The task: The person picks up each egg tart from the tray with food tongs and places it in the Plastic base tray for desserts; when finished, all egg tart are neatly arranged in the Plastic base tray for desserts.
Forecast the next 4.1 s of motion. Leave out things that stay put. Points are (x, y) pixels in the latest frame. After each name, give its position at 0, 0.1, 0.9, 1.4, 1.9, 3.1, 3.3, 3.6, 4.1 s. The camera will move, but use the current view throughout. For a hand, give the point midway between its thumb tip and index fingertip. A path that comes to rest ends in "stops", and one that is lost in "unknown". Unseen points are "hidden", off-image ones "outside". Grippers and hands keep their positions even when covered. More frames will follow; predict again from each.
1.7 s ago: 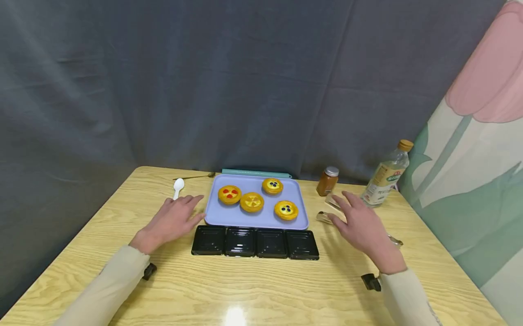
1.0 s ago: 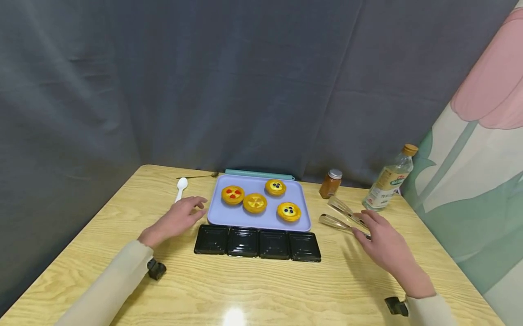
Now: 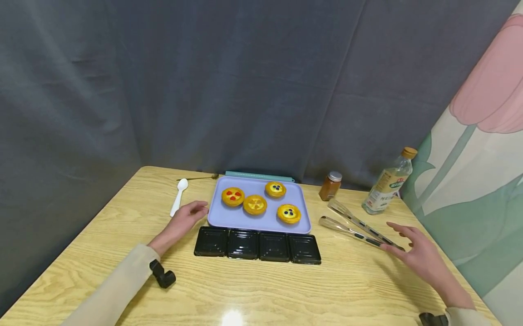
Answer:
metal food tongs: (355, 226) (355, 226) (355, 226) (354, 226) (351, 226) (341, 224) (332, 223) (321, 223) (316, 221)
right hand: (390, 234) (390, 234) (381, 231) (371, 231) (365, 233) (356, 230) (347, 230) (337, 229) (330, 228)

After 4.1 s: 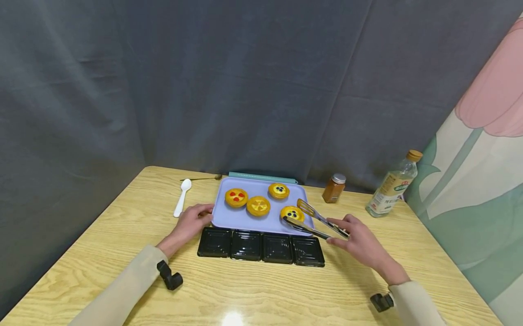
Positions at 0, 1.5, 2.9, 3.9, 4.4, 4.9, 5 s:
metal food tongs: (320, 223) (324, 223) (342, 254) (342, 253) (339, 246) (330, 228) (328, 226)
blueberry egg tart: (293, 215) (297, 215) (309, 242) stops
right hand: (333, 230) (339, 232) (357, 264) (356, 263) (354, 255) (346, 237) (343, 234)

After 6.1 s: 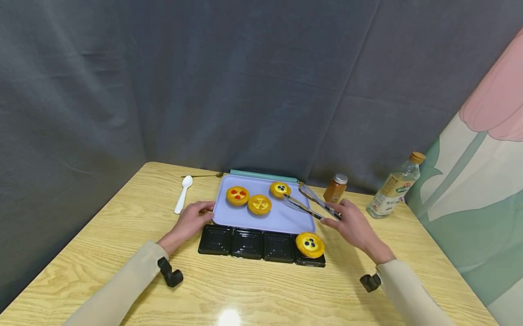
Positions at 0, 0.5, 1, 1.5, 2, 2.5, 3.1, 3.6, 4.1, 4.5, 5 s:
metal food tongs: (315, 205) (308, 199) (304, 197) (302, 197) (302, 197) (305, 198) (309, 203) (310, 214) (312, 229) (315, 240) (313, 249)
blueberry egg tart: (280, 190) (280, 190) (280, 190) (280, 190) (280, 190) (282, 189) (283, 193) (282, 202) (280, 217) (282, 227) (279, 236)
right hand: (330, 213) (320, 206) (316, 203) (314, 203) (314, 204) (316, 205) (322, 211) (325, 222) (327, 237) (332, 248) (330, 256)

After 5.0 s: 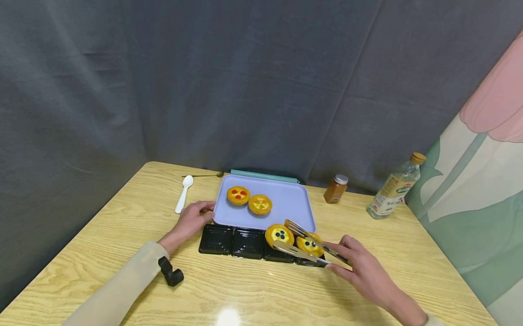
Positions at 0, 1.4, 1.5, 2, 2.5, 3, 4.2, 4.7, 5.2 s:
metal food tongs: (313, 249) (313, 251) (313, 251) (311, 244) (304, 231) (296, 220) (285, 212) stops
right hand: (331, 256) (329, 259) (330, 258) (327, 250) (320, 240) (311, 229) (299, 219) stops

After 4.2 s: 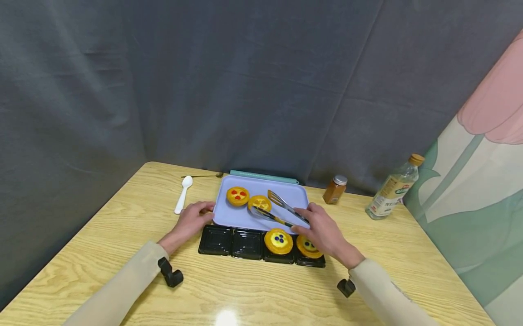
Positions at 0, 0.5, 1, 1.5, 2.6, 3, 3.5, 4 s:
metal food tongs: (285, 213) (283, 212) (282, 213) (283, 213) (286, 222) (285, 229) (283, 237) (280, 242)
yellow fruit egg tart: (260, 205) (260, 205) (259, 205) (260, 206) (260, 212) (256, 218) (252, 227) (249, 232)
right hand: (299, 219) (296, 218) (296, 220) (297, 220) (301, 229) (300, 236) (300, 245) (296, 249)

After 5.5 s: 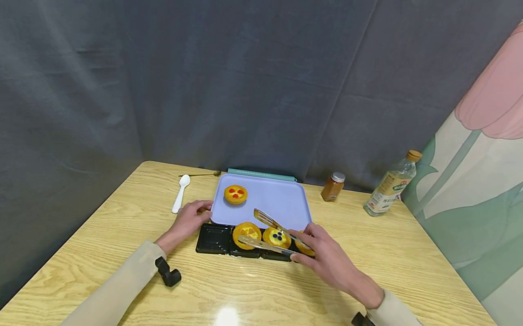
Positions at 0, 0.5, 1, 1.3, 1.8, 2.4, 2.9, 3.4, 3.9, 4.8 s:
metal food tongs: (279, 239) (272, 221) (266, 210) (262, 206) (259, 204) (258, 202) (257, 200) (257, 201) (259, 202) (259, 216)
red fruit egg tart: (235, 194) (235, 194) (235, 194) (235, 194) (235, 194) (235, 194) (235, 194) (236, 194) (238, 195) (233, 206)
right hand: (296, 245) (289, 230) (283, 219) (279, 214) (274, 211) (271, 209) (270, 208) (269, 209) (272, 210) (275, 222)

